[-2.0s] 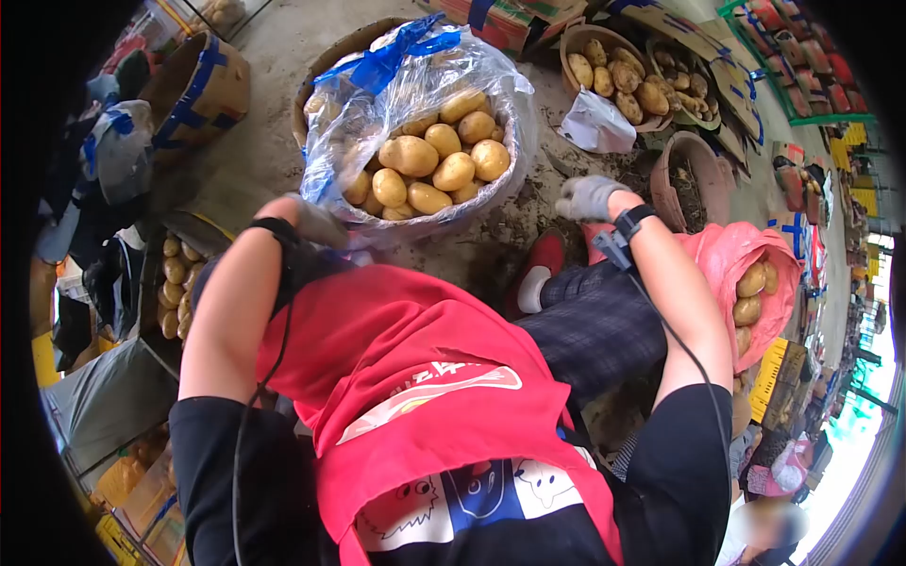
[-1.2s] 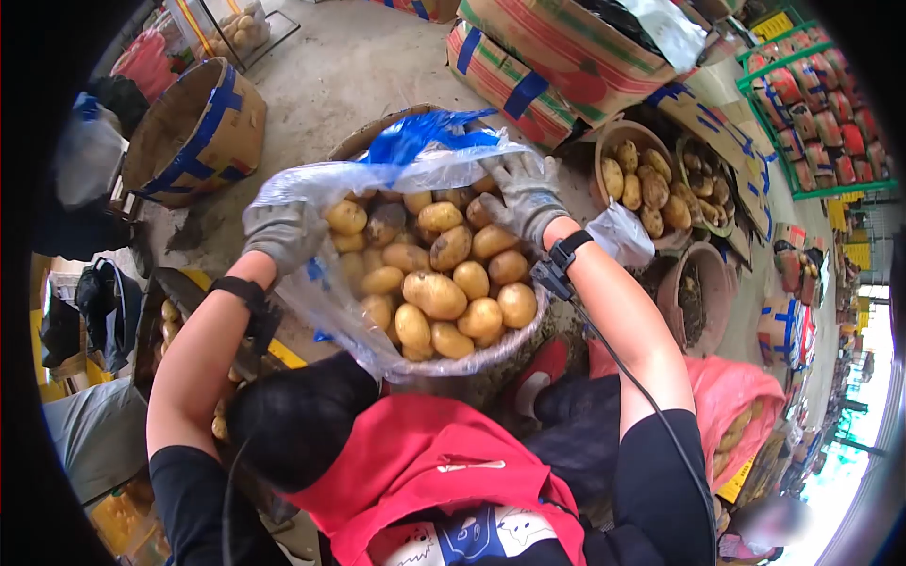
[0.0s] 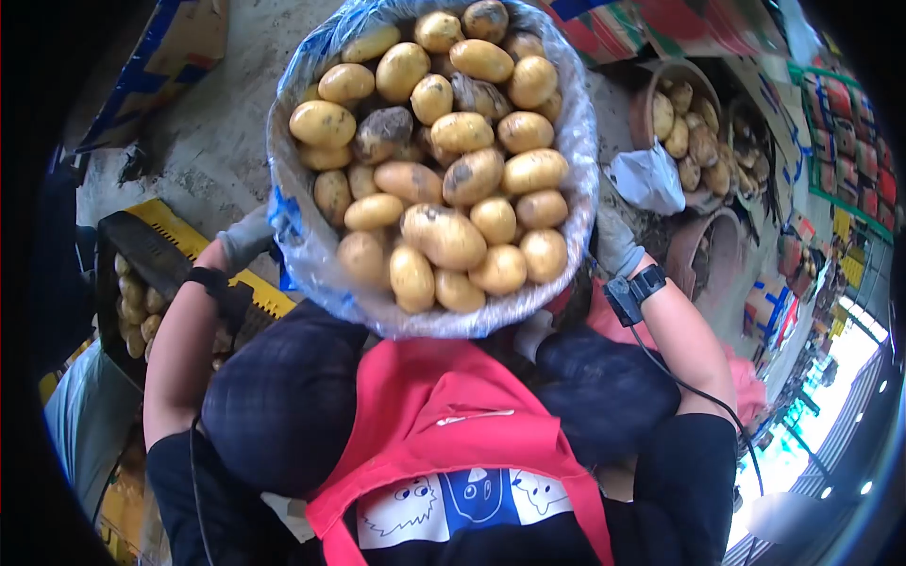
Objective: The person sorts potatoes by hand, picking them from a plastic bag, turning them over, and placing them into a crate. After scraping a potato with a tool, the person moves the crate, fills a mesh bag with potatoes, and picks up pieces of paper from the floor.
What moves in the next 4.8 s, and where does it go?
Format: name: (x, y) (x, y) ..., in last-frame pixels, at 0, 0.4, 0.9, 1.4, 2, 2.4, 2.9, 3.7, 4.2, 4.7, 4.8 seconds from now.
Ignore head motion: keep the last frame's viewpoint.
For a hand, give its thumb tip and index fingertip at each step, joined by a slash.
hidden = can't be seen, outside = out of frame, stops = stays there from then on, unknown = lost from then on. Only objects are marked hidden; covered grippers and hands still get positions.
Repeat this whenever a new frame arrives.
smooth oval potato: (411, 277) (411, 277) (411, 277) (411, 277) (415, 276) (450, 260) (427, 298) (443, 382) (233, 436) hidden hidden
plump yellow potato: (498, 269) (498, 269) (498, 269) (498, 269) (503, 270) (550, 293) (515, 240) (455, 436) (194, 475) hidden hidden
left hand: (293, 221)/(300, 217) (160, 407)/(155, 353) (233, 554)/(219, 539) outside/(164, 556) (441, 345)/(429, 291) (485, 374)/(468, 303) (426, 361)/(454, 321) (474, 498)/(478, 427) (195, 494)/(186, 467) unknown
right hand: (586, 191)/(563, 182) (546, 297)/(543, 290) (500, 309)/(497, 297) (542, 274)/(550, 261) (494, 303)/(519, 253) (542, 320)/(560, 283) (501, 267)/(521, 227) (554, 333)/(554, 304) (458, 317)/(483, 290) (441, 319)/(472, 281) (439, 322)/(468, 281)

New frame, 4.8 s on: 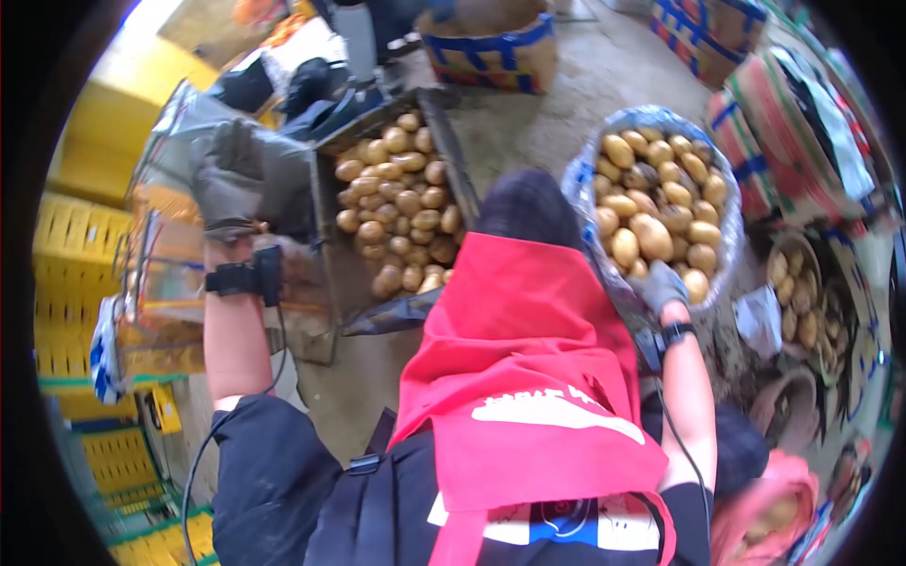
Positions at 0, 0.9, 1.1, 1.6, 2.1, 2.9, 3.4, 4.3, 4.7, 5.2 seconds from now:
smooth oval potato: hidden (630, 245) (581, 205) (606, 274) (412, 196) hidden hidden hidden hidden hidden
oblong yellow potato: hidden hidden (634, 244) (679, 248) (442, 145) hidden hidden hidden hidden hidden
large potato with dirt patches: (651, 236) (651, 236) (651, 236) (651, 236) (648, 231) (693, 327) (682, 325) (597, 201) (379, 234) (375, 268)
round yellow potato: (695, 287) (695, 287) (695, 287) (695, 287) (695, 287) (695, 287) (695, 287) (695, 287) (693, 280) (690, 314)
left hand: (196, 148)/(229, 125) (638, 211)/(653, 222) (592, 176)/(607, 190) (644, 226)/(650, 236) (438, 156)/(454, 147) (692, 318)/(697, 302) (696, 311)/(697, 320) (629, 252)/(626, 227) (365, 204)/(382, 207) (687, 314)/(692, 288)
right hand: (628, 279)/(650, 274) (696, 285)/(701, 276) (639, 265)/(653, 251) (702, 248)/(667, 250) (643, 244)/(672, 230) (687, 346)/(733, 330) (677, 357)/(733, 334) (714, 314)/(730, 306) (689, 292)/(705, 279) (702, 336)/(700, 302)

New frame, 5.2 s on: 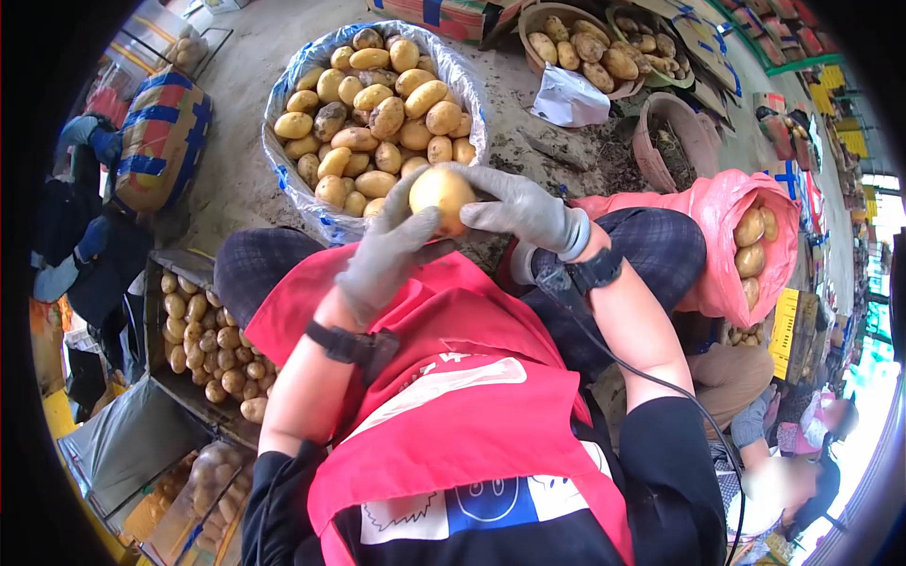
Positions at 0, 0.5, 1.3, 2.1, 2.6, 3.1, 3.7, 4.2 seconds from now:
round yellow potato: (440, 200) (392, 233) (421, 269) (378, 270) (244, 391) hidden hidden hidden
tan potato with dark specks: (443, 117) (436, 115) (430, 206) (390, 208) (256, 406) hidden hidden hidden
long golden potato: (426, 98) (426, 98) (426, 98) (426, 98) (428, 107) (424, 173) (373, 210) (386, 235)
small yellow potato: hidden hidden hidden hidden hidden hidden (434, 148) (404, 146)
left hand: (427, 210)/(424, 172) (363, 198)/(386, 192) (431, 232)/(426, 184) (390, 229)/(377, 185) (226, 395)/(242, 384) (307, 197)/(319, 165) (345, 194)/(367, 185) (360, 203)/(385, 186)
right hand: (465, 211)/(442, 175) (421, 126)/(447, 99) (479, 177)/(476, 174) (448, 144)/(451, 137) (425, 115)/(433, 103) (441, 163)/(423, 179) (425, 156)/(439, 139) (406, 162)/(399, 132)

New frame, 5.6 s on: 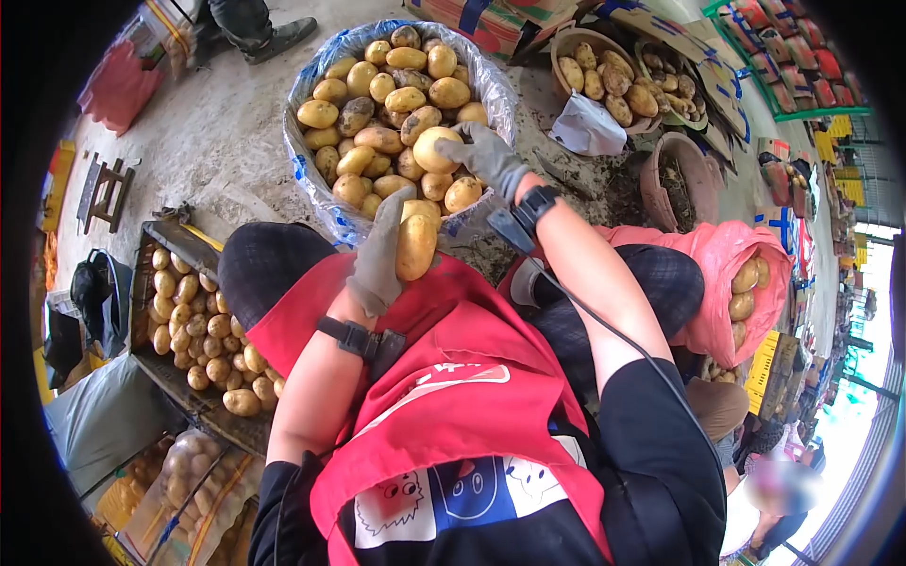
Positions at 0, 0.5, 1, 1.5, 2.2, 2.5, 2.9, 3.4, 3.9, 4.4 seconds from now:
long golden potato: (415, 246) (435, 263) (440, 273) (429, 285) (418, 367) (347, 397) hidden hidden hidden hidden
small yellow potato: (422, 214) (464, 233) (466, 246) (456, 244) (468, 300) (447, 291) (378, 299) (248, 446) hidden hidden
large round yellow potato: (437, 149) (432, 200) (447, 218) (406, 212) (374, 307) (290, 337) hidden hidden hidden hidden
left hand: (399, 203)/(417, 191) (413, 212)/(457, 213) (422, 225)/(456, 229) (364, 223)/(447, 212) (327, 342)/(432, 286) (280, 387)/(339, 311) unknown
right hand: (436, 155)/(451, 138) (476, 212)/(475, 170) (478, 201)/(470, 192) (480, 231)/(474, 199) (477, 330)/(462, 261) (488, 303)/(433, 272) (393, 316)/(348, 249) (283, 468)/(222, 408) (355, 311)/(318, 259) (555, 145)/(546, 100)

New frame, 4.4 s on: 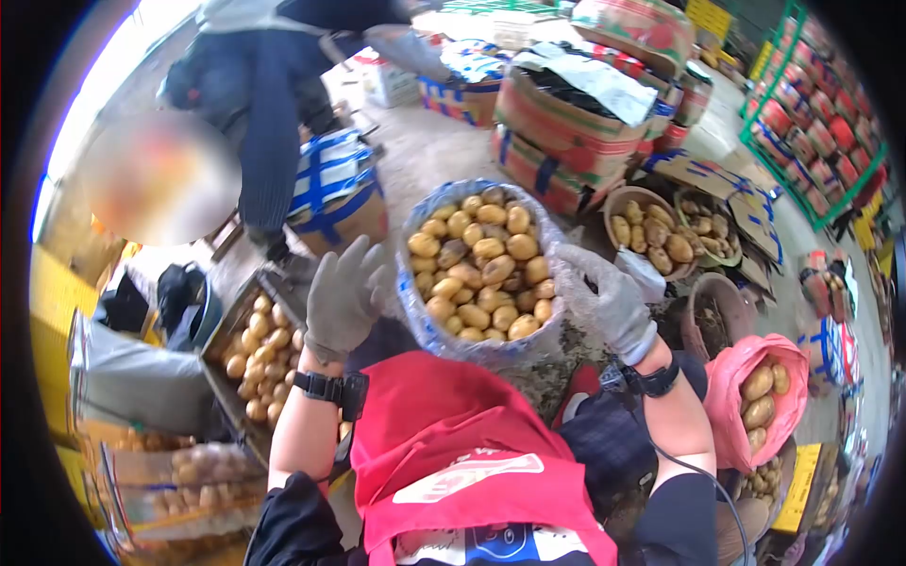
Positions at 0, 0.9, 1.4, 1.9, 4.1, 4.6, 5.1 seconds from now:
elongated tan potato: hidden (497, 213) (487, 242) hidden hidden hidden hidden
small oval potato: hidden hidden (441, 239) (441, 239) (441, 239) (437, 242) (332, 252)
left hand: (335, 258)/(364, 236) (502, 213)/(497, 206) (468, 233)/(494, 243) (358, 283)/(366, 254) (305, 304)/(313, 287) (420, 251)/(431, 235) (322, 268)/(333, 267)
right hand: (564, 279)/(562, 253) (597, 281)/(596, 267) (577, 284)/(576, 276) (588, 294)/(590, 282) (586, 288)/(588, 283) (571, 284)/(575, 276) (566, 298)/(573, 291)

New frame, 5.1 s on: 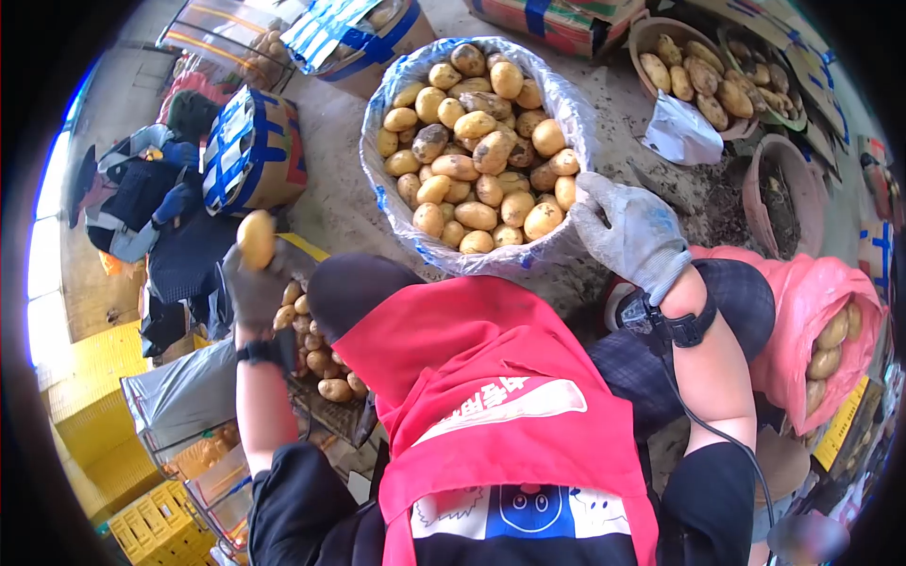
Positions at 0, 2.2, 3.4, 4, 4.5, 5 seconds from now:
smooth golden potato: (549, 137) (554, 130) (567, 236) (572, 230) (308, 260) hidden
left hand: (262, 251)/(277, 238) (572, 141)/(555, 136) (555, 241)/(554, 209) (549, 236)/(566, 210) (326, 270)/(309, 244) (348, 218)/(342, 198)
right hand: (580, 207)/(591, 192) (610, 191)/(618, 173) (594, 227)/(564, 219) (583, 262)/(585, 196) (571, 211)/(559, 194) (568, 188)/(563, 169)

